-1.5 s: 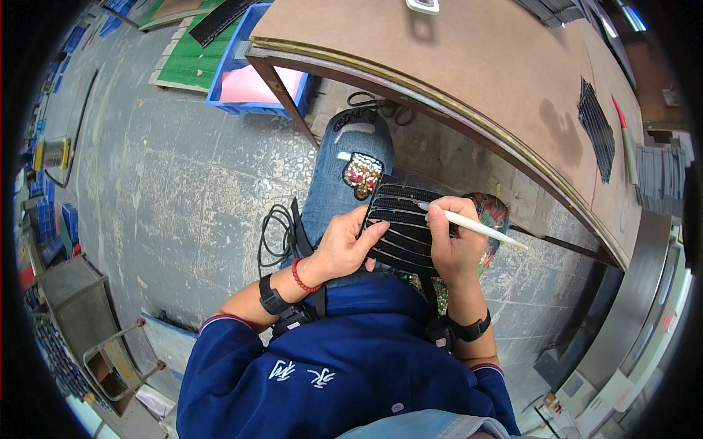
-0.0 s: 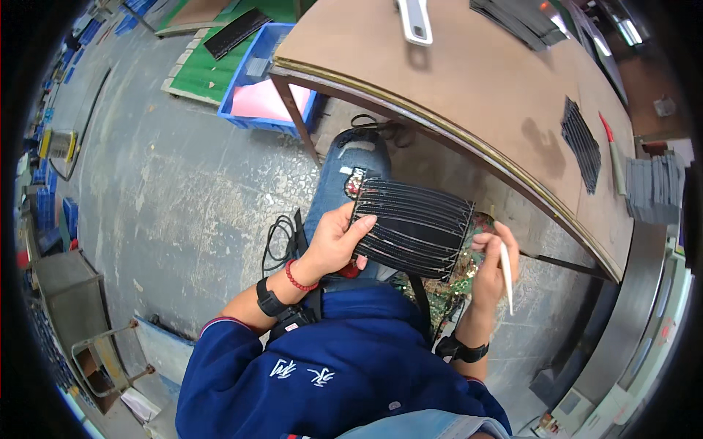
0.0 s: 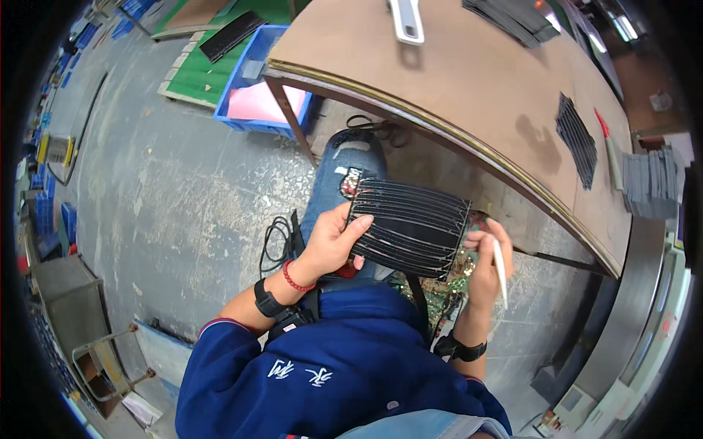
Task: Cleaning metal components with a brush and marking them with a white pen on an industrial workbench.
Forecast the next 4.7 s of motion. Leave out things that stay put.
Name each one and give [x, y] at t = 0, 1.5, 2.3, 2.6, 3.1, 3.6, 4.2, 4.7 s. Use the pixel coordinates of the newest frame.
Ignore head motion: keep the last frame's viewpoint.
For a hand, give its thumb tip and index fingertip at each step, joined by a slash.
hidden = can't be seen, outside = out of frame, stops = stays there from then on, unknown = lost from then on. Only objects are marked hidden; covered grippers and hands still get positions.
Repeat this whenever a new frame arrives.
black slotted panel: [409, 228] [406, 230] [405, 229] [405, 229] [408, 230] [405, 229] [403, 222] [394, 215]
white pen: [500, 269] [406, 270] [407, 269] [410, 268] [415, 264] [423, 262] [444, 257] [471, 252]
left hand: [369, 220]/[380, 220] [390, 236]/[378, 247] [388, 236]/[379, 247] [387, 234]/[384, 240] [384, 231]/[383, 234] [380, 229]/[378, 233] [368, 225]/[375, 221] [356, 213]/[365, 212]
right hand: [489, 238]/[490, 224] [404, 261]/[399, 240] [403, 260]/[398, 239] [408, 260]/[402, 237] [412, 257]/[409, 235] [421, 252]/[416, 233] [444, 239]/[440, 227] [464, 235]/[463, 225]

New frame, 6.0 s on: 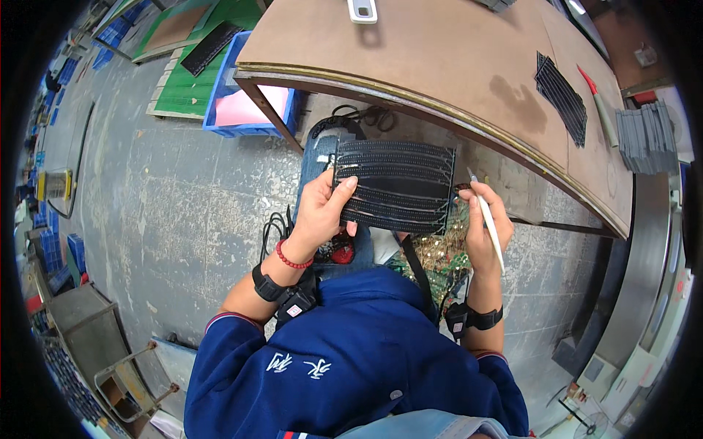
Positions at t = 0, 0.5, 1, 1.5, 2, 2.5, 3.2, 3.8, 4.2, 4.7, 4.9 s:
black slotted panel: [393, 187] [390, 185] [390, 186] [389, 186] [389, 185] [388, 184] [379, 174] stops
white pen: [489, 222] [512, 223] [489, 221] [485, 214] [461, 215] [436, 212] [486, 223] [388, 274] [381, 267] [398, 265] [404, 264]
left hand: [353, 182]/[366, 181] [351, 184]/[363, 182] [352, 186]/[362, 184] [350, 187]/[360, 185] [355, 190]/[363, 187] [357, 189]/[364, 187] [339, 181]/[353, 175] [341, 182]/[355, 188] [344, 182]/[357, 187] [339, 181]/[355, 177] [337, 183]/[355, 177]
right hand: [476, 201]/[476, 187] [487, 217]/[480, 210] [461, 217]/[456, 216] [455, 212]/[451, 211] [428, 213]/[425, 212] [398, 212]/[397, 213] [453, 212]/[454, 204] [379, 261]/[370, 246] [371, 256]/[361, 237] [387, 252]/[377, 234] [392, 250]/[382, 234]

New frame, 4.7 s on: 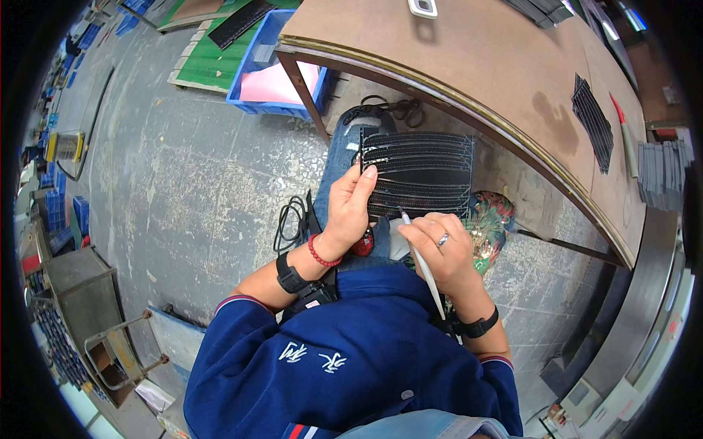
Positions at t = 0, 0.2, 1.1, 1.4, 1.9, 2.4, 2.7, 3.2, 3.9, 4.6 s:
black slotted panel: [416, 176] [417, 175] [411, 172] [408, 170] [405, 165] [407, 167] [407, 169] [408, 171] [409, 172] [420, 181]
white pen: [423, 264] [429, 264] [465, 262] [477, 258] [511, 238] [466, 204] [459, 204] [446, 206] [423, 210] [499, 235]
left hand: [373, 171]/[389, 170] [371, 172]/[389, 170] [363, 165]/[382, 168] [354, 170]/[372, 170] [361, 165]/[380, 167] [363, 165]/[376, 176] [363, 166]/[371, 181] [364, 167]/[381, 170] [365, 170]/[384, 168] [372, 171]/[391, 169]
right hand: [413, 250]/[407, 230] [419, 249]/[412, 231] [453, 241]/[451, 229] [463, 236]/[463, 223] [475, 226]/[479, 223] [426, 199]/[429, 203] [420, 199]/[422, 203] [404, 201]/[407, 204] [378, 204]/[384, 204] [482, 207]/[477, 194]

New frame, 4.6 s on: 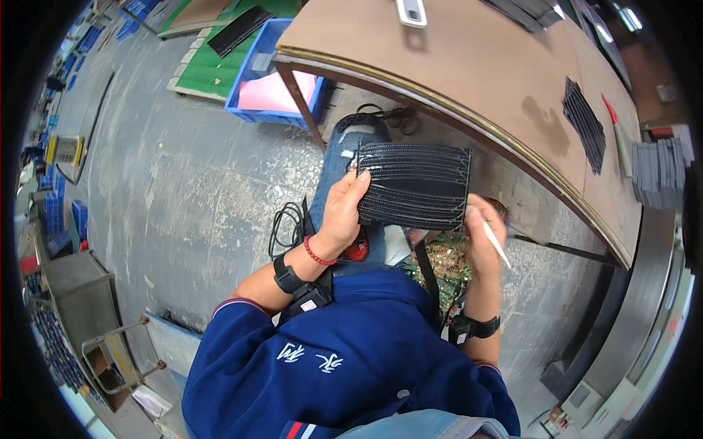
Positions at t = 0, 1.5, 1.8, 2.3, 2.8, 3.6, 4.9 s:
black slotted panel: [413, 187] [423, 191] [423, 192] [425, 193] [573, 165] [495, 162] [467, 199]
white pen: [492, 238] [489, 239] [487, 240] [488, 240] [582, 246] [540, 254] [539, 245]
left hand: [366, 177]/[385, 176] [384, 191]/[395, 197] [378, 186]/[393, 199] [383, 192]/[395, 198] [382, 195]/[390, 200] [420, 216]/[438, 205] [405, 210]/[409, 212]
right hand: [474, 211]/[470, 199] [461, 219]/[457, 211] [462, 221]/[459, 213] [463, 221]/[460, 213] [564, 211]/[560, 205] [518, 216]/[511, 218] [515, 214]/[511, 206]

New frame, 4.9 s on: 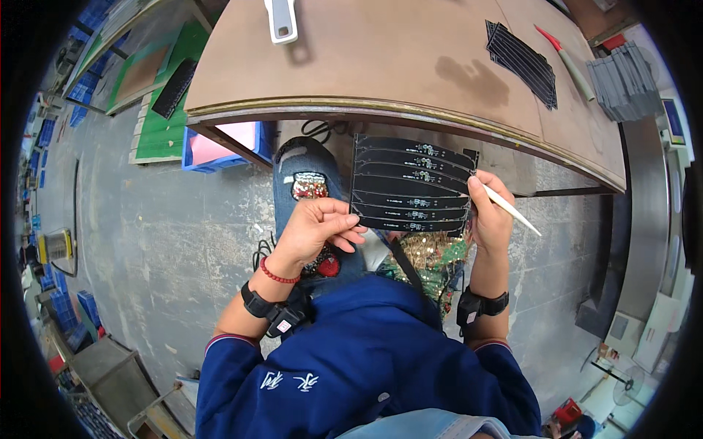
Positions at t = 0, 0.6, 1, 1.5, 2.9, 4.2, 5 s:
black slotted panel: [413, 187] [409, 192] [394, 200] [391, 199] [357, 144] [375, 55] [375, 55]
white pen: [507, 206] [505, 209] [489, 213] [485, 212] hidden [467, 212] [467, 212]
left hand: [352, 219]/[359, 219] [348, 219]/[359, 221] [349, 217]/[362, 219] [346, 217]/[359, 218] [304, 178]/[320, 176] [210, 44]/[205, 45] [536, 170]/[555, 118]
right hand: [470, 183]/[465, 176] [465, 188]/[461, 182] [447, 195]/[442, 189] [447, 193]/[442, 186] [562, 129]/[570, 105] [547, 272]/[542, 268] [457, 241]/[453, 241]

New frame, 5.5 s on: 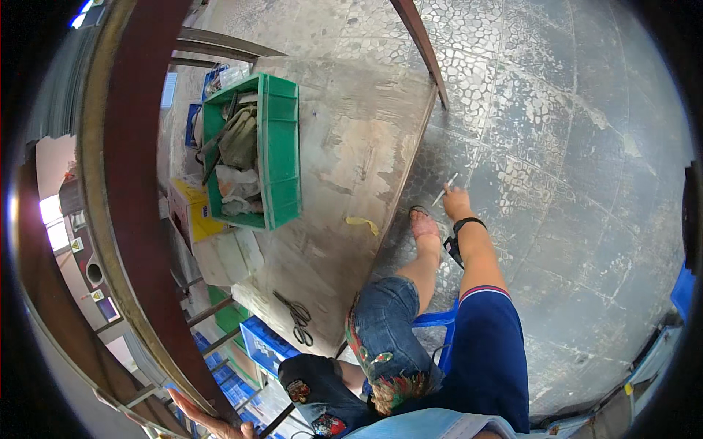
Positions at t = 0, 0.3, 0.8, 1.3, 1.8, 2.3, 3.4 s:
white pen: [445, 190] [445, 190] [444, 196] [447, 194] [471, 186] [162, 367] [132, 350]
white-handled brush: [205, 417] [205, 417] [205, 417] [205, 417] [205, 417] [205, 417] [203, 396]
right hand: [448, 203]/[447, 200] [451, 207]/[453, 205] [454, 213]/[460, 206] [457, 208]/[460, 208] [471, 198]/[469, 199] [255, 373]/[229, 364] [251, 430]/[228, 425]

